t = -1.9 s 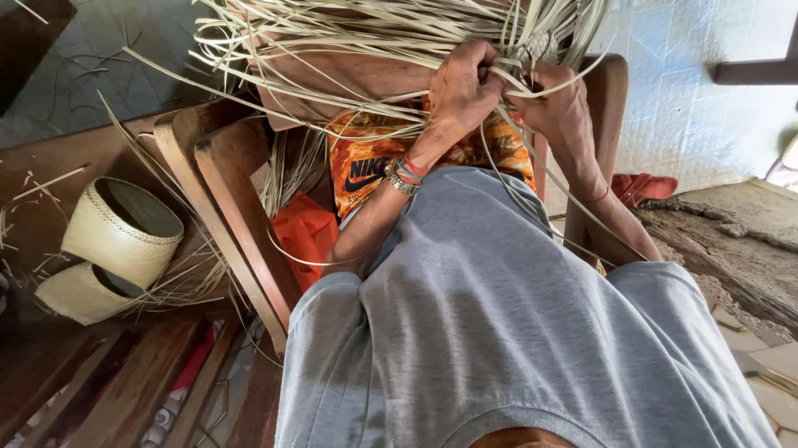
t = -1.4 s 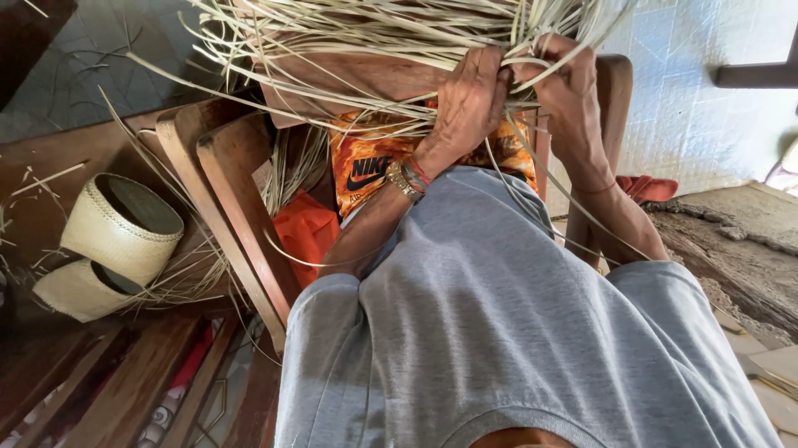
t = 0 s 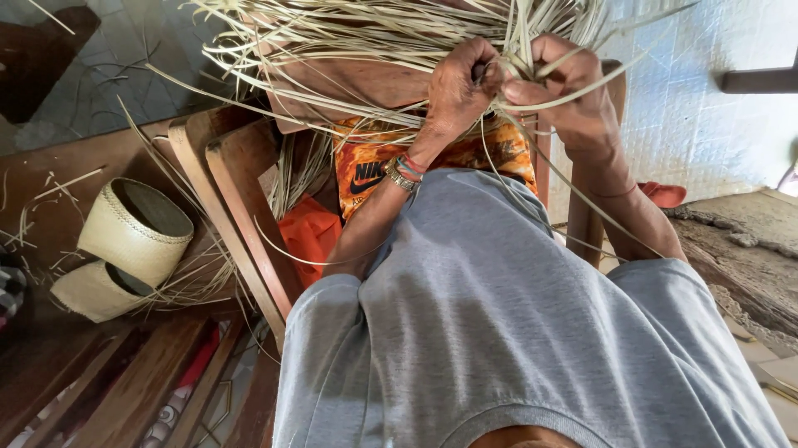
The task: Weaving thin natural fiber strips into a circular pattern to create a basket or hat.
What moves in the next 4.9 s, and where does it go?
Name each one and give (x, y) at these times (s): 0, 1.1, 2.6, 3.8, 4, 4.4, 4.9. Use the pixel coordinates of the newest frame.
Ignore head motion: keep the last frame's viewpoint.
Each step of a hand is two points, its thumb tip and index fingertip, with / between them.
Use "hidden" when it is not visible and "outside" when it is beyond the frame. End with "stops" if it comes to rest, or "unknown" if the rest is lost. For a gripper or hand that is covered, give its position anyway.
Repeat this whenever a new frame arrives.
partly woven basket with long loose fiber strips: (517, 62) (521, 58) (523, 46) (525, 48) (519, 53) (510, 55) (508, 58)
left hand: (489, 71)/(491, 72) (501, 69)/(490, 59) (491, 50)/(494, 53) (488, 49)/(478, 53) (484, 62)/(481, 67) (471, 72)/(477, 77) (468, 73)/(477, 62)
right hand: (507, 88)/(520, 84) (610, 77)/(584, 69) (510, 66)/(518, 68) (549, 39)/(542, 39) (540, 53)/(532, 46) (523, 73)/(507, 53) (498, 52)/(493, 40)

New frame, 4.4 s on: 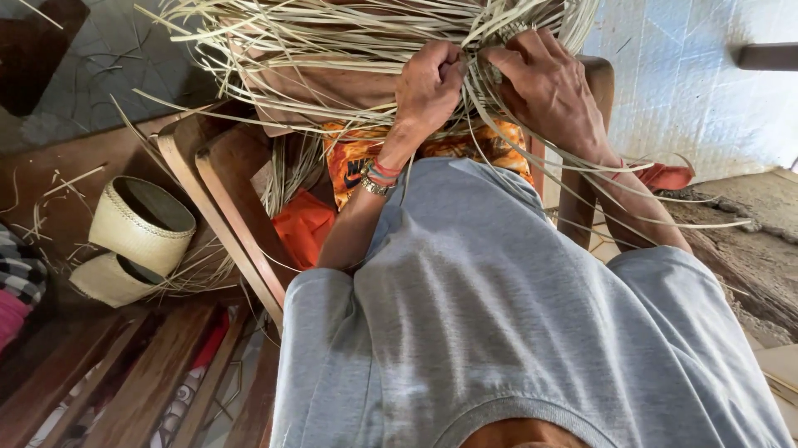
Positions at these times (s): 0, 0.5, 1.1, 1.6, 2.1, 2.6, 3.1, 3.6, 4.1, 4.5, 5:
left hand: (453, 68)/(458, 74) (450, 69)/(459, 58) (461, 69)/(466, 73) (462, 65)/(469, 72) (470, 77)/(477, 69) (461, 60)/(469, 66) (468, 77)/(471, 77) (467, 59)/(476, 66) (478, 77)/(484, 73) (469, 68)/(483, 68) (475, 67)/(478, 77)
right hand: (504, 72)/(486, 52) (474, 55)/(468, 43) (494, 60)/(486, 40) (476, 70)/(479, 71) (494, 42)/(487, 58) (478, 67)/(485, 69) (482, 63)/(489, 51) (489, 63)/(487, 72) (490, 41)/(498, 48) (492, 57)/(495, 60) (559, 108)/(524, 93)

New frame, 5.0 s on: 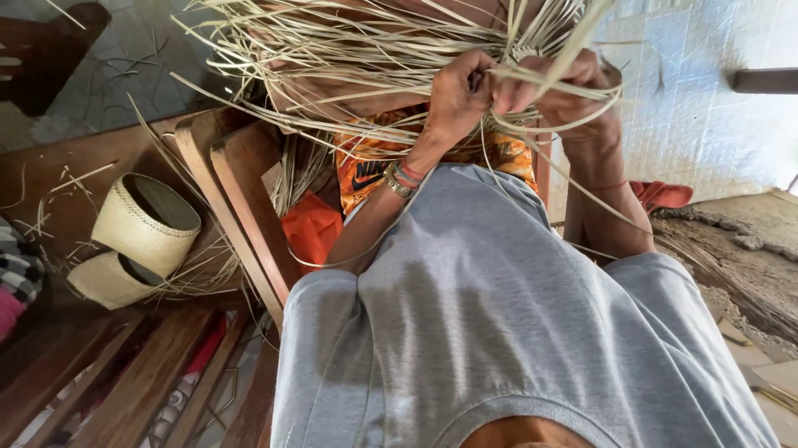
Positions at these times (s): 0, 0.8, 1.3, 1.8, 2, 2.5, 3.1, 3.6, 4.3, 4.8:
partly woven basket with long loose fiber strips: (511, 65) (511, 69) (511, 62) (511, 63) (518, 66) (511, 66) (509, 70) (497, 73) (493, 74) (501, 75)
left hand: (488, 73)/(491, 82) (491, 75)/(492, 56) (487, 74)/(492, 65) (487, 68)/(478, 77) (506, 68)/(487, 70) (346, 20)/(304, 6) (479, 72)/(477, 77) (476, 86)/(478, 85) (470, 90)/(479, 86) (466, 95)/(482, 85)
right hand: (574, 104)/(542, 90) (515, 61)/(515, 60) (503, 66)/(501, 53) (551, 101)/(547, 102) (686, 91)/(623, 110) (556, 70)/(530, 36) (540, 56)/(526, 49) (501, 74)/(507, 65) (495, 79)/(503, 70) (489, 83)/(481, 72)

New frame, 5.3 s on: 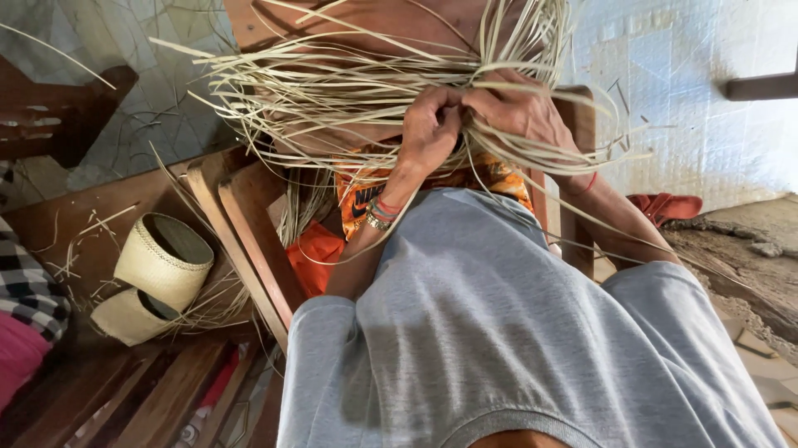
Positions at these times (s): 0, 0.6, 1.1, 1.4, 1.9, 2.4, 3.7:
partly woven basket with long loose fiber strips: (484, 90) (485, 64) (483, 71) (476, 73) (485, 77) (487, 78) (490, 86)
left hand: (451, 111)/(463, 109) (460, 74)/(462, 82) (456, 86)/(457, 88) (455, 90)/(465, 84) (459, 85)/(463, 87) (464, 90)/(473, 87) (482, 83)/(480, 99)
right hand: (474, 95)/(467, 96) (475, 67)/(471, 72) (466, 63)/(470, 70) (472, 65)/(467, 61) (478, 64)/(477, 71) (491, 81)/(481, 68) (491, 83)/(500, 89)

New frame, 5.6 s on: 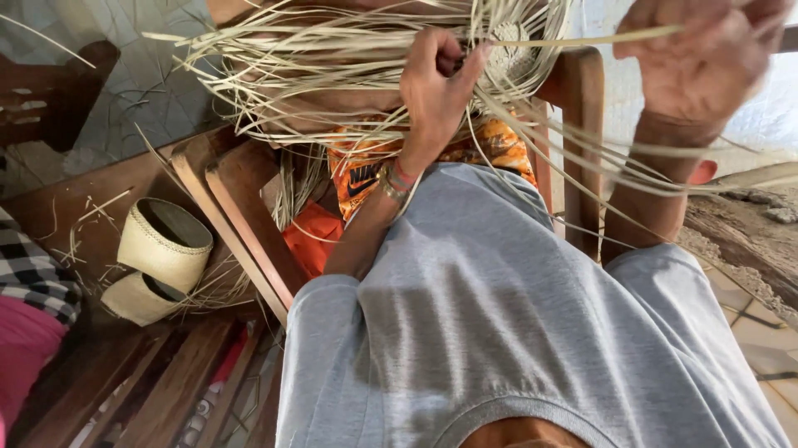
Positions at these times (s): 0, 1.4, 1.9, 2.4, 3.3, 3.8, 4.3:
partly woven basket with long loose fiber strips: (501, 55) (483, 65) (486, 68) (492, 63) (502, 59) (504, 58) (512, 59)
left hand: (489, 54)/(466, 65) (455, 81)/(468, 76) (465, 69)/(472, 72) (468, 80)/(478, 69) (478, 68)/(489, 61) (480, 59)/(484, 57) (486, 66)/(495, 60)
right hand: (709, 15)/(692, 49) (493, 66)/(473, 61) (481, 64)/(483, 76) (485, 48)/(490, 56) (503, 61)/(504, 53) (501, 39)/(514, 52) (514, 41)/(530, 56)

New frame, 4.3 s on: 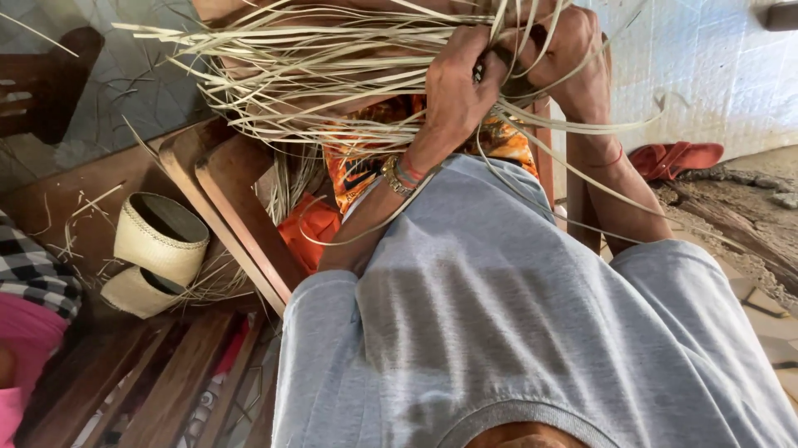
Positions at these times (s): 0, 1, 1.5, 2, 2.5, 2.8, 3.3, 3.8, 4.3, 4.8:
partly woven basket with long loose fiber strips: (511, 47) (505, 30) (507, 35) (503, 35) (502, 33) (500, 32) (500, 32) (498, 27) (498, 29) (507, 37)
left hand: (484, 55)/(493, 48) (473, 33)/(473, 44) (475, 32)/(470, 41) (475, 32)/(473, 38) (474, 31)/(470, 36) (475, 31)/(470, 38) (478, 30)/(470, 42) (468, 22)/(459, 49) (467, 22)/(458, 50) (483, 31)/(452, 59)
right hand: (514, 28)/(531, 44) (656, 106)/(662, 97) (544, 31)/(525, 24) (541, 41)/(510, 31) (542, 39)/(505, 27) (534, 35)/(501, 24) (530, 43)/(498, 23) (533, 54)/(490, 33) (501, 61)/(478, 47) (567, 27)/(542, 17)

